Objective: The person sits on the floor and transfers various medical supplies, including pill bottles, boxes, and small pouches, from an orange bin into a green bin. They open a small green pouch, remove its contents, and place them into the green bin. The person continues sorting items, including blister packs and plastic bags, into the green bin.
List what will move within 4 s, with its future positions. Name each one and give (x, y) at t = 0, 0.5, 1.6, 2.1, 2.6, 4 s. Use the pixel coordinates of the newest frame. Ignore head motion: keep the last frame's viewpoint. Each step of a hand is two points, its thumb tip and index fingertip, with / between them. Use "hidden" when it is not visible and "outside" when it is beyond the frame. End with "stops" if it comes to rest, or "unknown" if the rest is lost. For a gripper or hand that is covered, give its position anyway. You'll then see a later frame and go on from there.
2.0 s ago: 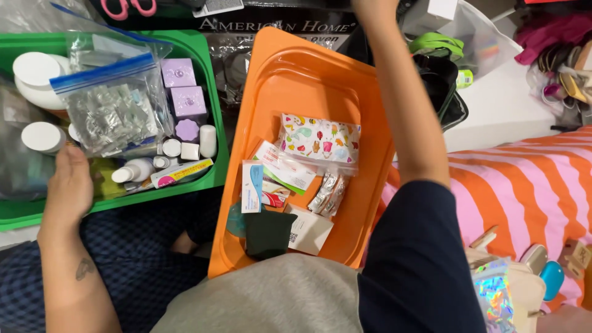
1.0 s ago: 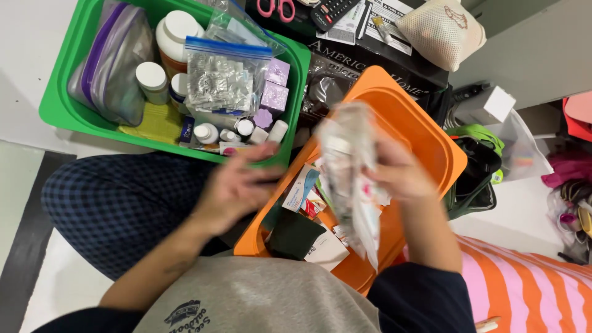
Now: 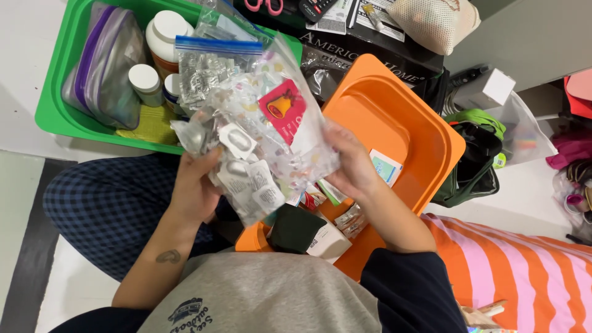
colorful patterned zip bag: (264, 134) (271, 143) (242, 84) (265, 70) (280, 77) (269, 69)
flat white and green medicine box: (331, 191) (331, 191) (331, 191) (331, 191) (323, 180) hidden
left hand: (218, 154)/(217, 126) (208, 138)/(221, 129) (238, 111)/(210, 80) (258, 83)/(254, 66) (275, 105)/(274, 91) (69, 76)/(70, 76)
right hand: (334, 129)/(302, 114) (309, 155)/(297, 143) (292, 66)/(291, 51) unknown

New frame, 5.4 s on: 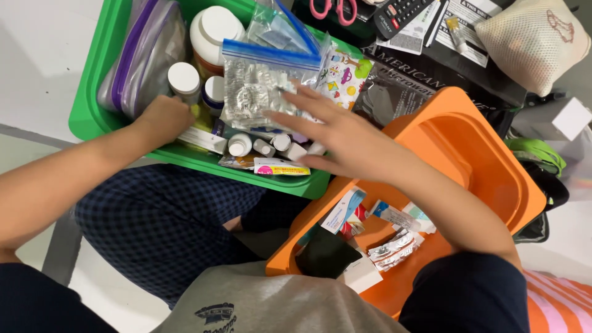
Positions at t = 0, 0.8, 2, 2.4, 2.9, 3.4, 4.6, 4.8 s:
flat white and green medicine box: (202, 140) (182, 131) (209, 138) stops
blue and white medicine box: (343, 209) (343, 209) (474, 170) (485, 175) (441, 191) (388, 187) (408, 206) (408, 206)
red and white medicine box: (354, 222) (354, 222) (354, 185) (348, 194) (367, 201) (383, 185) (376, 215) (376, 215)
slim beige box: (376, 222) (376, 222) hidden (353, 210) (379, 209) hidden (357, 209) (357, 209)
dark green drawstring pouch: (326, 253) (326, 253) (326, 253) (326, 253) (326, 253) (326, 253) (323, 239) (328, 239)
left hand: (174, 124)/(178, 123) (155, 127)/(157, 115) (363, 226)/(377, 220) (347, 200)/(356, 193) (363, 227)/(391, 208) (372, 241)/(393, 213) (217, 144)/(203, 115) (216, 148)/(195, 114)
right hand: (299, 166)/(270, 114) (397, 212)/(394, 184) (474, 185)/(491, 163) (483, 185)/(502, 168) (471, 206)/(458, 186) (395, 195)/(390, 180) (336, 272)/(334, 208) (338, 271)/(332, 218)

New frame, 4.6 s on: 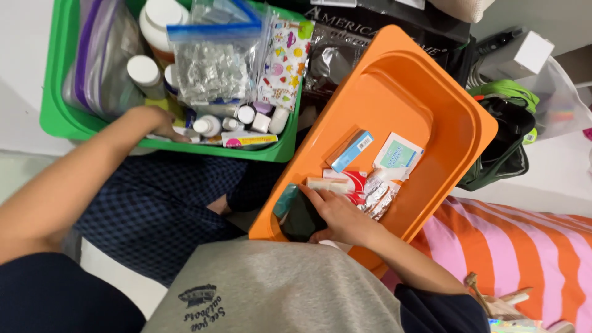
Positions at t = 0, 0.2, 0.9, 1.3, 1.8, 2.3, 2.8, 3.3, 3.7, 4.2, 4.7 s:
flat white and green medicine box: (176, 135) (172, 136) (334, 175) (388, 122) (378, 154) stops
dark green drawstring pouch: (302, 218) (306, 217) (397, 155) (428, 150) (444, 161) (466, 147) (441, 178) (331, 189) (326, 177) (358, 149) (353, 146)
white box with QR code: (335, 245) (335, 245) (335, 245) (335, 245) (352, 228) (359, 230) (361, 218) (276, 210) (267, 168) (164, 117) (161, 97)
left hand: (187, 145)/(171, 119) (185, 147)/(160, 118) (323, 182)/(327, 145) (362, 148)/(381, 129) (351, 226)/(367, 209) (344, 236)/(363, 218) (338, 228)/(356, 210) (270, 186)/(278, 168) (266, 180)/(240, 123) (155, 129)/(135, 106) (157, 85)/(129, 79)
right hand: (312, 244)/(301, 182) (313, 242)/(300, 192) (408, 169)/(407, 134) (447, 166)/(446, 127) (470, 179)/(469, 117) (487, 170)/(497, 105) (476, 190)/(446, 134) (354, 178)/(325, 163) (344, 172)/(328, 150) (378, 141)/(362, 114) (368, 139)/(362, 114)

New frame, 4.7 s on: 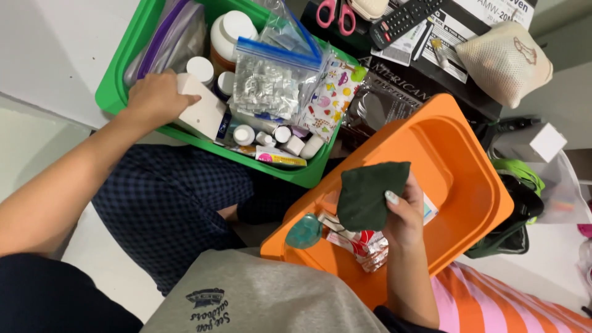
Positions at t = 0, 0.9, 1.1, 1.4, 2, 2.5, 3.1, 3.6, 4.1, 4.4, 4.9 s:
dark green drawstring pouch: (371, 195) (361, 190) (354, 189) (339, 191) (365, 174) (329, 179) (337, 170) (334, 173) (336, 173) (339, 170) (324, 164)
white box with QR code: (199, 109) (201, 120) (203, 123) (201, 122) (201, 118) (224, 125) stops
left hand: (198, 97)/(172, 85) (195, 119)/(181, 104) (195, 120)/(183, 113) (189, 123)/(180, 117) (190, 121)/(181, 112) (331, 220)/(337, 179) (323, 190)/(345, 166) (334, 167)/(341, 159) (325, 176)/(327, 167) (313, 192)/(325, 184) (292, 156)/(311, 150)
right hand: (390, 196)/(388, 170) (378, 192)/(375, 166) (369, 191)/(373, 157) (361, 193)/(360, 163) (381, 163)/(334, 150) (360, 182)/(312, 180) (343, 197)/(342, 194) (339, 200)/(343, 192) (351, 182)/(355, 153) (362, 172)/(376, 171) (356, 184)/(359, 172)

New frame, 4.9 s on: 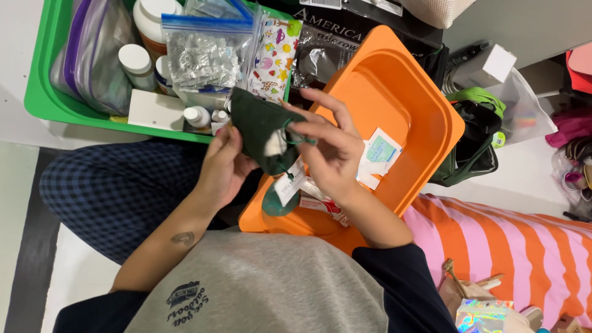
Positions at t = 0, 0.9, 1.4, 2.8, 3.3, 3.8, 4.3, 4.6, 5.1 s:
dark green drawstring pouch: (265, 130) (243, 132) (250, 126) (260, 169) (253, 198) (259, 203) (222, 168) (134, 113) (135, 104)
left hand: (233, 129)/(254, 120) (231, 133)/(222, 121) (252, 145)/(241, 128) (264, 181)/(259, 131) (249, 191)/(249, 165) (221, 206)/(231, 197) (120, 149)/(124, 146) (150, 116)/(124, 73) (128, 76)/(107, 72)
right hand: (296, 141)/(295, 127) (281, 161)/(288, 125) (292, 150)/(309, 108) (280, 186)/(286, 141) (288, 193)/(287, 174) (301, 185)/(298, 170) (274, 133)/(280, 131) (159, 50)/(157, 45) (244, 95)/(229, 53)

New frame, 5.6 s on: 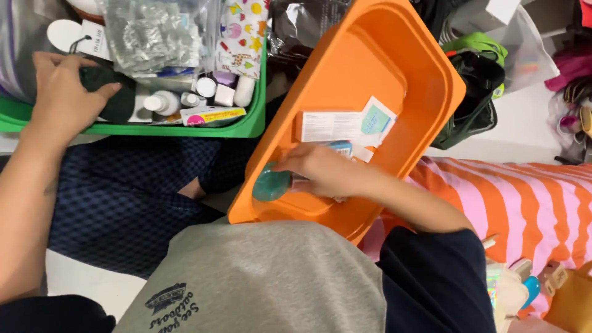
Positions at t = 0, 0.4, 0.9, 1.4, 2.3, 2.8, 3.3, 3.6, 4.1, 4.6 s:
dark green drawstring pouch: (109, 93) (108, 97) (81, 95) (68, 100) (82, 98) (106, 104) (109, 95) (97, 93) (109, 93) (106, 92)
round teal case: (271, 183) (263, 185) (257, 150) (86, 92) (122, 95) (136, 97) stops
orange plastic bin: (350, 122) (350, 122) (350, 122) (350, 122) (350, 122) (350, 122) (343, 122) (339, 125) stops
left hand: (114, 91)/(93, 74) (120, 106)/(87, 99) (106, 105)/(67, 95) (73, 104)/(39, 73) (98, 114)/(82, 80) (119, 119)/(96, 81) (116, 112)/(98, 79) (100, 104)/(83, 86) (116, 106)/(87, 81) (111, 95)/(78, 74)
right hand: (295, 194)/(277, 169) (273, 197)/(263, 175) (261, 162)/(246, 138) (97, 97)/(61, 83) (107, 104)/(110, 105) (269, 97)/(252, 66) (409, 82)/(434, 52) (417, 58)/(434, 67) (392, 36)/(408, 28) (363, 138)/(369, 77)

